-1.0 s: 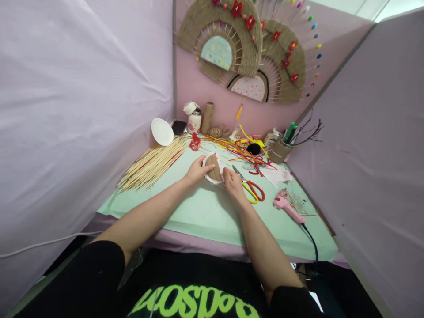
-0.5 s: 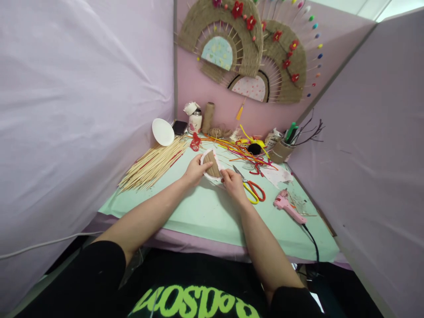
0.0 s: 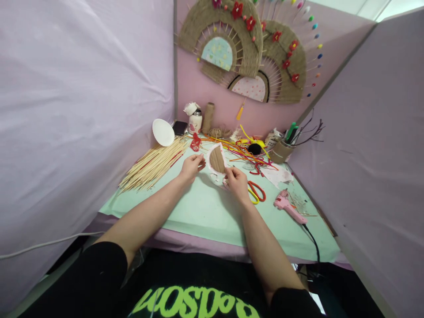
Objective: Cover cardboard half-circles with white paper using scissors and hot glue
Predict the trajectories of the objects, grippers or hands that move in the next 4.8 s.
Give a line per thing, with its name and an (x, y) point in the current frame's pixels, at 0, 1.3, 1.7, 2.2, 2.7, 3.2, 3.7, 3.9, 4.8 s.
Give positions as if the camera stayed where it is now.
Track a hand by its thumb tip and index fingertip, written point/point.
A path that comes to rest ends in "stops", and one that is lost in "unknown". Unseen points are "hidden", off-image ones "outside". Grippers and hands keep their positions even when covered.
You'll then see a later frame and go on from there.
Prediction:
cardboard half-circle with white paper edge: (217, 160) (220, 180) (217, 172) (215, 168) (212, 163) (195, 152) (188, 144) stops
red and yellow scissors: (254, 190) (254, 190) (254, 190) (254, 190) (254, 190) (248, 186) (238, 173) (210, 184) (208, 185)
left hand: (207, 154)/(204, 159) (223, 180)/(223, 179) (221, 172)/(220, 169) (219, 167)/(216, 164) (214, 160)/(211, 158) (194, 150)/(196, 145) (187, 144)/(188, 139) (184, 142)/(186, 138) (187, 144)/(189, 139)
right hand: (226, 167)/(226, 176) (233, 164)/(230, 173) (229, 165)/(225, 176) (220, 172)/(224, 182) (222, 172)/(222, 176) (246, 190)/(250, 191) (233, 175)/(232, 175) (213, 181)/(213, 186) (212, 178)/(212, 189)

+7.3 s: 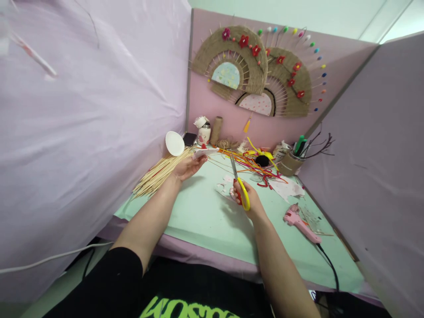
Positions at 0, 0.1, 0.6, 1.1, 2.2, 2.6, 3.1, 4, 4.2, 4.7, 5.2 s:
cardboard half-circle with white paper edge: (205, 153) (205, 152) (193, 152) (199, 154) (198, 155) (196, 153) (200, 161) (206, 166) (207, 165) (209, 167) (209, 169)
red and yellow scissors: (238, 186) (236, 186) (223, 192) (222, 193) (223, 194) (245, 188) (244, 183) (224, 189) stops
left hand: (198, 160)/(202, 152) (199, 157)/(199, 153) (191, 152)/(193, 151) (196, 155)/(200, 153) (195, 155)/(198, 153) (196, 154)/(198, 152) (203, 160)/(206, 157) (213, 167)/(210, 166) (214, 169)/(211, 168) (213, 171)/(214, 170) (215, 170)/(214, 171)
right hand: (233, 182)/(235, 187) (232, 182)/(233, 187) (220, 189)/(220, 202) (220, 188)/(220, 202) (219, 192)/(223, 202) (244, 188)/(249, 190) (239, 188)/(247, 185) (225, 193)/(229, 186) (223, 193)/(228, 187) (224, 193)/(226, 189) (224, 194)/(227, 192)

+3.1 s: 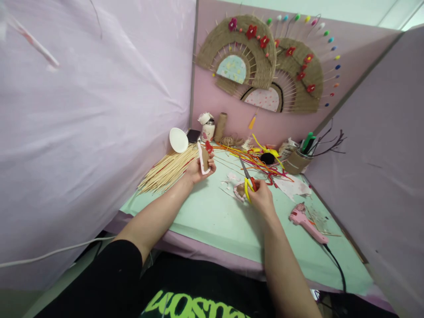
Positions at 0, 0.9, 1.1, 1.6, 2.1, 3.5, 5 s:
cardboard half-circle with white paper edge: (204, 158) (211, 162) (211, 162) (213, 164) (213, 166) (222, 172) (220, 173)
red and yellow scissors: (248, 181) (228, 187) (227, 187) (225, 187) (224, 188) (245, 182) (243, 183)
left hand: (207, 156)/(210, 154) (217, 164)/(214, 163) (218, 166)/(216, 165) (218, 168)/(218, 168) (220, 168)/(218, 168) (223, 169)/(225, 166) (221, 169)/(223, 166)
right hand: (243, 186)/(252, 182) (229, 190)/(233, 184) (227, 191)/(232, 184) (228, 191)/(230, 186) (228, 191)/(231, 190) (235, 183)/(244, 181) (239, 183)/(247, 187)

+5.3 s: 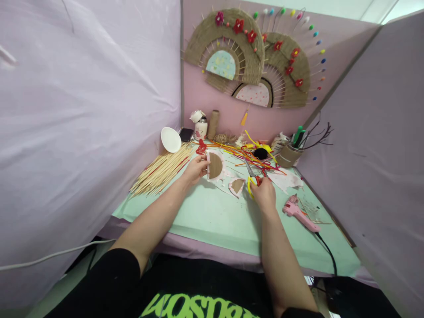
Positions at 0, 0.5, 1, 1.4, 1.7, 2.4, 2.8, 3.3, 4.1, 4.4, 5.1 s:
cardboard half-circle with white paper edge: (215, 166) (216, 166) (223, 167) (226, 169) (227, 167) (229, 171) (230, 173) (221, 165) stops
red and yellow scissors: (252, 179) (250, 186) (265, 193) stops
pink hot glue gun: hidden hidden hidden hidden hidden hidden hidden hidden (294, 208) (303, 191) (255, 190)
left hand: (212, 162)/(210, 159) (211, 164)/(211, 158) (216, 169)/(219, 161) (223, 172)/(225, 164) (222, 174)/(227, 164) (229, 179)/(233, 169) (232, 181)/(235, 171) (219, 172)/(224, 162) (218, 164)/(221, 160) stops
right hand: (250, 182)/(255, 181) (251, 183)/(253, 183) (231, 176)/(227, 180) (239, 173)/(236, 174) (237, 174)/(237, 176) (248, 170)/(243, 179) (246, 173)/(243, 183) (262, 171)/(254, 173) (294, 211)/(297, 208) (300, 196)/(287, 193) (256, 197)/(246, 197)

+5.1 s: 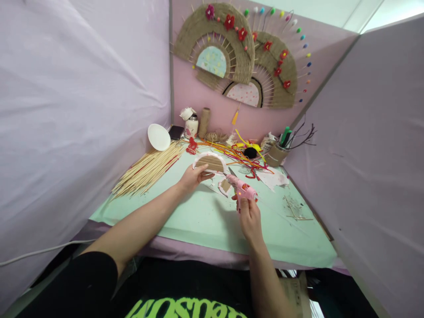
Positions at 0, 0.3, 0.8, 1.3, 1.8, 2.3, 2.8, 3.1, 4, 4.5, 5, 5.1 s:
cardboard half-circle with white paper edge: (210, 163) (211, 164) (211, 164) (212, 165) (213, 166) (215, 169) (216, 172) (217, 174) stops
left hand: (209, 165)/(211, 159) (210, 166)/(211, 160) (210, 165)/(211, 160) (211, 167)/(212, 161) (212, 168)/(213, 163) (214, 171)/(216, 166) (216, 174)/(219, 169) (218, 177)/(221, 171) stops

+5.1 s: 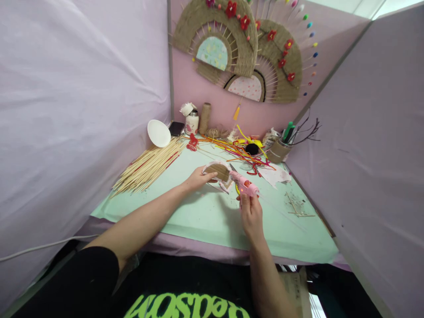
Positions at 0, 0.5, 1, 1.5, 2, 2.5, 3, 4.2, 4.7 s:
cardboard half-circle with white paper edge: (218, 171) (209, 159) (211, 156) (214, 160) (216, 165) (216, 163) (216, 163) (213, 160) (215, 164)
pink hot glue gun: (245, 185) (273, 192) (277, 200) (283, 209) stops
left hand: (220, 174)/(222, 170) (207, 160)/(209, 156) (205, 159)/(211, 156) (210, 162)/(216, 158) (214, 167)/(218, 162) (213, 165)/(218, 161) (213, 165)/(217, 161) (212, 163)/(215, 158) (214, 167)/(218, 162)
right hand: (244, 193)/(238, 199) (269, 194)/(271, 197) (262, 177)/(261, 173) (225, 158)/(227, 165) (230, 159)/(227, 162) (230, 159)/(227, 167) (236, 157)/(229, 168) (234, 160)/(225, 168) (230, 161)/(229, 170)

